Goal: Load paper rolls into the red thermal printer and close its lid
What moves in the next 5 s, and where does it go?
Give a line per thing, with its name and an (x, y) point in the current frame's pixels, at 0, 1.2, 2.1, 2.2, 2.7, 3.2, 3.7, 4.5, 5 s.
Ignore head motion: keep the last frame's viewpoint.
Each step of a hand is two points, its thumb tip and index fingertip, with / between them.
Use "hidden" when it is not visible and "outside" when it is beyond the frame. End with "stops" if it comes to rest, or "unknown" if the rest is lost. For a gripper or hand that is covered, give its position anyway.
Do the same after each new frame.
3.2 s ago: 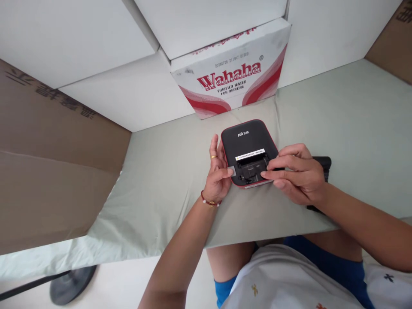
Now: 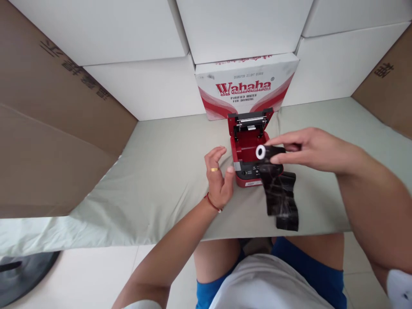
black paper roll with shorter tail: (273, 163) (250, 154) (250, 154) (250, 154) (250, 154) (250, 154) (250, 157) (274, 182) (305, 214)
left hand: (233, 170)/(228, 151) (258, 189)/(268, 178) (233, 164)/(237, 148) (236, 165)/(235, 147) (236, 162)/(222, 135) (238, 164)/(225, 137) (233, 155)/(231, 139) (234, 151)/(232, 142) (235, 151)/(231, 142)
right hand: (262, 156)/(258, 145) (270, 113)/(268, 103) (272, 157)/(255, 152) (275, 163)/(256, 159) (282, 175)/(264, 174) (275, 178)/(264, 179) (257, 149)/(254, 153) unknown

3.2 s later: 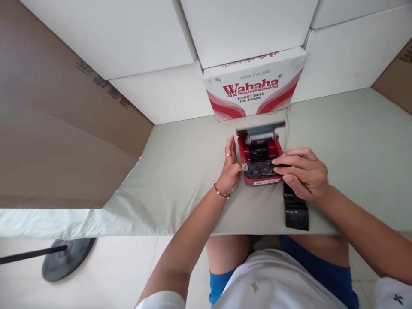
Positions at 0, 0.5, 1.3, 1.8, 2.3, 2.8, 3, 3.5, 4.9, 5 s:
black paper roll with longer tail: (295, 204) (295, 204) (295, 204) (294, 194) (301, 175) (260, 153) stops
black paper roll with shorter tail: (259, 154) (258, 156) (281, 180) (311, 211) stops
left hand: (247, 163)/(233, 137) (241, 154)/(239, 138) (242, 150)/(240, 141) (243, 150)/(239, 141) (241, 150)/(239, 142) (260, 189)/(257, 165) (265, 184)/(271, 175) (263, 183)/(274, 174) (244, 164)/(235, 144) (246, 164)/(231, 138)
right hand: (282, 176)/(272, 177) (265, 147)/(262, 152) unknown

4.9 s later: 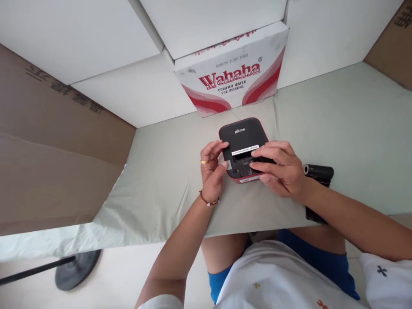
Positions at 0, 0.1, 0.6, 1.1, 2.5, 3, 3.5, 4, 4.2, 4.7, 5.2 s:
black paper roll with longer tail: (241, 149) (241, 149) (241, 149) (241, 149) (296, 203) (276, 204) stops
black paper roll with shorter tail: (319, 179) (319, 179) (319, 179) (319, 179) hidden (316, 182) (281, 163) (248, 144) (244, 142) (240, 151) (240, 151)
left hand: (227, 163)/(215, 142) (228, 164)/(211, 136) (231, 164)/(212, 131) (230, 164)/(218, 134) (227, 152)/(222, 139) (227, 152)/(223, 139) (226, 152)/(224, 139) (231, 181)/(224, 153) (251, 186)/(249, 165) (255, 179)/(258, 163) (258, 178)/(266, 167)
right hand: (260, 176)/(247, 169) (259, 175)/(247, 171) (266, 172)/(255, 173) (264, 165)/(265, 176) (280, 201)/(275, 190) (312, 170)/(306, 167) unknown

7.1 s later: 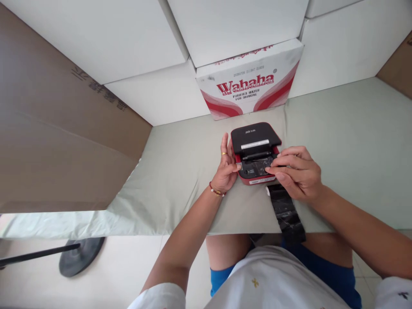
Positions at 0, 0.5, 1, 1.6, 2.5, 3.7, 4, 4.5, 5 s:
black paper roll with longer tail: (284, 208) (284, 208) (284, 208) (284, 208) (285, 207) (253, 146) (251, 148) (256, 150) hidden
black paper roll with shorter tail: (252, 153) (252, 153) (252, 147) (321, 177) (321, 188) stops
left hand: (243, 165)/(226, 132) (235, 154)/(233, 138) (235, 151)/(234, 142) (217, 164)/(218, 161) (182, 213)/(179, 204) (218, 197)/(219, 186) (257, 181)/(263, 167) (262, 185)/(272, 171) (220, 155)/(234, 150)
right hand: (275, 172)/(263, 175) (257, 142)/(258, 150) (257, 148)/(253, 146) (323, 164)/(315, 155) (278, 194)/(268, 186) (254, 143)/(248, 138) (252, 147)/(248, 143) (266, 112)/(257, 108) (284, 145)/(266, 152)

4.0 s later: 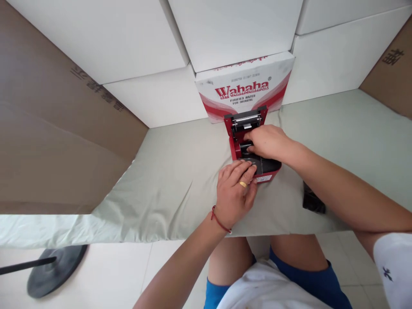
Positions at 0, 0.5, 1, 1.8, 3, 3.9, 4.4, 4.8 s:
black paper roll with longer tail: (247, 149) (252, 149) hidden hidden (248, 154) (307, 157) (281, 193) (281, 193)
black paper roll with shorter tail: (313, 199) (313, 199) (313, 199) (313, 199) (313, 199) (314, 185) (315, 179) (285, 165)
left hand: (253, 180)/(259, 165) (258, 184)/(267, 169) (216, 154)/(231, 150) (237, 163)/(224, 132) (231, 154)/(229, 143) (230, 152)/(230, 145) (230, 152)/(230, 146) (227, 152)/(225, 146)
right hand: (248, 149)/(244, 145) (262, 112)/(254, 110) (279, 144)/(262, 151) (265, 177)/(257, 169) (254, 148)/(251, 150) (304, 144)/(297, 140) (317, 163)/(313, 161) unknown

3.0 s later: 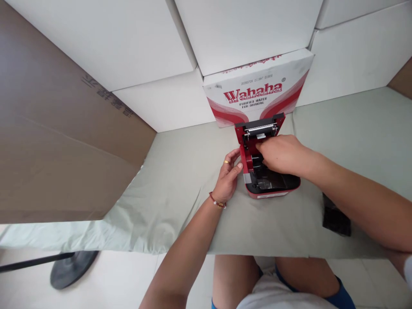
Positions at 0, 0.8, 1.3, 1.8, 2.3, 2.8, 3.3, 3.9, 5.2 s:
black paper roll with longer tail: (260, 163) (337, 176) (299, 211) stops
black paper roll with shorter tail: (336, 215) (337, 200) (337, 192) (302, 176) (262, 157) (260, 159) hidden hidden hidden
left hand: (242, 163)/(240, 150) (241, 161)/(241, 152) (241, 160)/(240, 153) (238, 160)/(235, 153) (268, 194)/(272, 179) (270, 195)/(276, 183) (264, 195)/(276, 187) (244, 175)/(237, 153) (244, 162)/(243, 148)
right hand: (267, 156)/(263, 157) (331, 158)/(319, 150) (341, 175)/(335, 172) unknown

